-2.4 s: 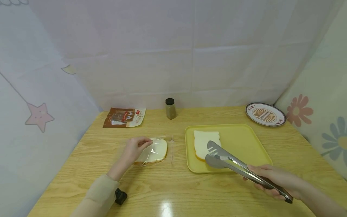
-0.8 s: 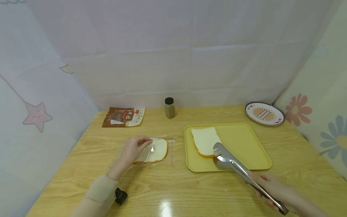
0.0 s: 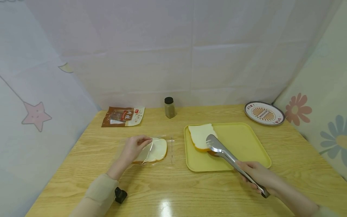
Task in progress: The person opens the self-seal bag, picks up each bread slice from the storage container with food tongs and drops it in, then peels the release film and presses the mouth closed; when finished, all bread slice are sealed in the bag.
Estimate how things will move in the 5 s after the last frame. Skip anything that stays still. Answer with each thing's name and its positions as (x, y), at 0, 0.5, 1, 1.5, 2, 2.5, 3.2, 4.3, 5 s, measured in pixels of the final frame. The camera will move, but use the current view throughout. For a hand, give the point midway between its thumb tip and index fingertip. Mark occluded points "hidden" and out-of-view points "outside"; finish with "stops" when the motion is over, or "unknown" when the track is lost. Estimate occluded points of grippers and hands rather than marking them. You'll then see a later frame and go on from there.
metal food tongs: (234, 162) (226, 158) (220, 155) (227, 155) (232, 154) (235, 148) (222, 152) (209, 155) (206, 155)
white bread slice: (203, 137) (202, 137) (202, 137) (205, 137) (208, 138) (208, 134) (190, 143) (176, 151) (173, 153)
right hand: (233, 169) (223, 164) (218, 162) (224, 160) (229, 159) (232, 152) (221, 155) (208, 157) (204, 157)

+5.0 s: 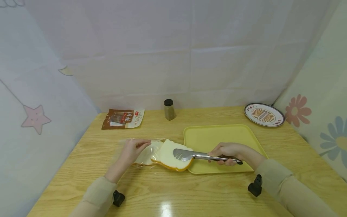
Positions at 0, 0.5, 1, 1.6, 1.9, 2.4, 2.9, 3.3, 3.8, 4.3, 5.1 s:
metal food tongs: (206, 157) (204, 153) (203, 151) (204, 151) (204, 149) (203, 149) (204, 148) (203, 146) (207, 144) (210, 149) (207, 148)
white bread slice: (147, 153) (146, 152) (144, 153) (141, 154) (141, 155) (140, 157) (141, 157) (141, 158) (141, 158) (142, 160) (141, 160)
clear self-seal bag: (145, 153) (144, 152) (142, 153) (140, 155) (140, 155) (139, 157) stops
right hand: (205, 159) (200, 153) (200, 152) (200, 151) (199, 149) (199, 149) (200, 148) (200, 147) (203, 144) (209, 149) (205, 147)

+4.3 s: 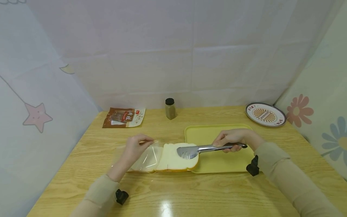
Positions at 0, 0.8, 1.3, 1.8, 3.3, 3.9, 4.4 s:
metal food tongs: (210, 148) (208, 147) (208, 146) (211, 152) (197, 155) stops
white bread slice: (178, 157) (176, 157) (176, 156) (180, 164) (164, 160) (163, 162) (163, 163)
white bread slice: (143, 159) (142, 159) (142, 159) (144, 167) (136, 169) (136, 172) (136, 174)
clear self-seal bag: (142, 158) (141, 157) (141, 157) (141, 165) (131, 163) (132, 165) (134, 166)
left hand: (149, 142) (149, 140) (150, 140) (150, 150) (149, 151) (150, 151) (152, 149)
right hand: (210, 148) (206, 147) (205, 146) (211, 152) (195, 155) stops

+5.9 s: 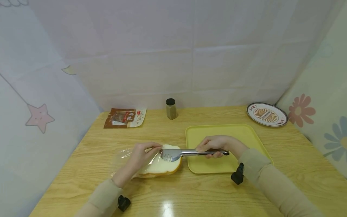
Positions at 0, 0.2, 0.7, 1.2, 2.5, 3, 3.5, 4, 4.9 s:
white bread slice: (137, 171) (138, 171) (140, 169) (139, 155) (138, 152) (141, 161) (143, 170) (144, 170) hidden
clear self-seal bag: (137, 163) (139, 162) (139, 160) (136, 157) (139, 153) (142, 159) stops
right hand: (193, 153) (195, 153) (192, 153) (190, 153) (187, 150) (192, 152) (191, 153) (190, 152) (185, 152)

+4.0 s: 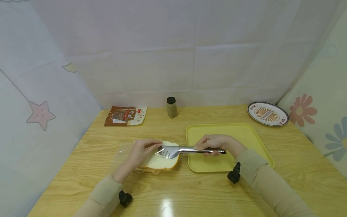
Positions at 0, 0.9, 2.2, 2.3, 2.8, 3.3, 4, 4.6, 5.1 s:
metal food tongs: (191, 150) (187, 150) (198, 147) (201, 147) (217, 146) (235, 150) (274, 154) (301, 154) (301, 153)
right hand: (190, 151) (185, 151) (200, 150) (202, 150) (218, 149) (237, 154) (274, 155) (302, 156) (301, 153)

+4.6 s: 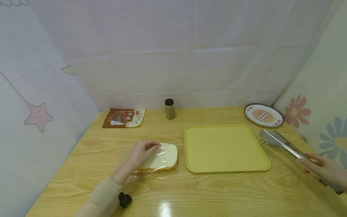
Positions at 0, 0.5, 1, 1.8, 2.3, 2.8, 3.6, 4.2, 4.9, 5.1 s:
white bread slice: (147, 171) (147, 171) (148, 171) (147, 171) (147, 171) (147, 171) (147, 171) (135, 165) (146, 172) (146, 173)
left hand: (156, 146) (156, 147) (156, 147) (156, 146) (156, 146) (156, 146) (158, 149) (158, 137) (159, 143) (158, 144)
right hand: (297, 156) (297, 153) (293, 152) (272, 141) (216, 156) (179, 177) (156, 175) stops

